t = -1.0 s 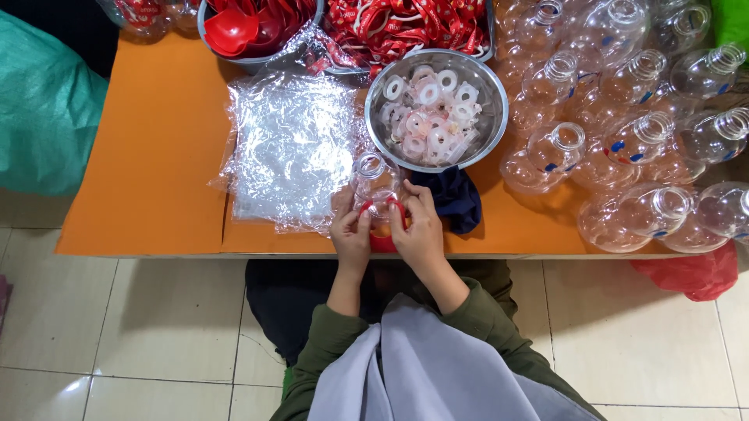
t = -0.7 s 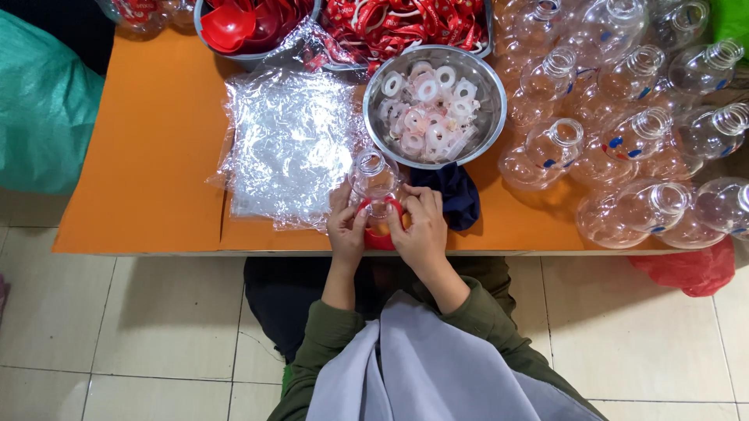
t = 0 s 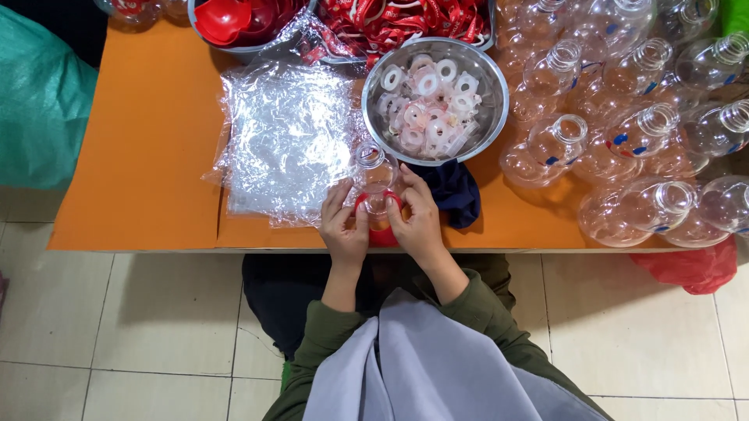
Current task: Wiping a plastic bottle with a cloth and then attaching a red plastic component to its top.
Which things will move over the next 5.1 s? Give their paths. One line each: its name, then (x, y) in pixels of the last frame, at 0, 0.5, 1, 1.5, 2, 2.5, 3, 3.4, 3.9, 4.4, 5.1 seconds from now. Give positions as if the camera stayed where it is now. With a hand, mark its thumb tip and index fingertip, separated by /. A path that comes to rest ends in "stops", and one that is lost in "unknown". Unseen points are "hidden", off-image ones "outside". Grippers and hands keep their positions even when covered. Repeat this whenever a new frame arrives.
left hand: (363, 204)/(364, 213) (358, 203)/(360, 214) (357, 201)/(361, 216) (354, 198)/(354, 222) (352, 191)/(352, 213) (351, 187)/(352, 210) (351, 187)/(351, 210) (351, 187)/(352, 210) (350, 184)/(356, 206) (349, 189)/(355, 211) (330, 197)/(349, 201)
right hand: (388, 198)/(399, 210) (385, 197)/(398, 210) (387, 193)/(398, 207) (390, 189)/(400, 206) (387, 181)/(394, 200) (387, 179)/(393, 198) (388, 177)/(391, 196) (388, 175)/(393, 193) (394, 174)/(393, 193) (394, 180)/(390, 199) (401, 180)/(394, 202)

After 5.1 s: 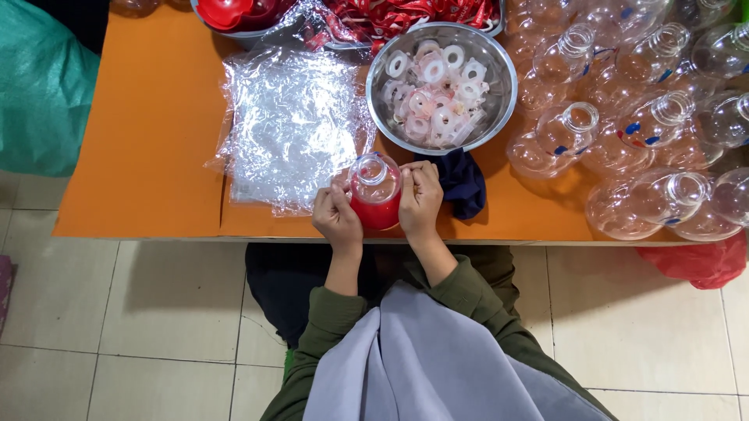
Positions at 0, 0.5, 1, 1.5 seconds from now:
clear plastic bottle: (374, 191) (374, 178) (362, 182) (365, 176)
red plastic hood piece: (376, 205) (376, 193) (361, 185) (363, 183)
left hand: (333, 185)/(353, 190) (351, 192)/(350, 179) (333, 181)/(336, 166) (395, 191)/(337, 159)
right hand: (406, 168)/(399, 191) (398, 173)/(399, 182) (375, 191)/(385, 191) (447, 164)/(450, 158)

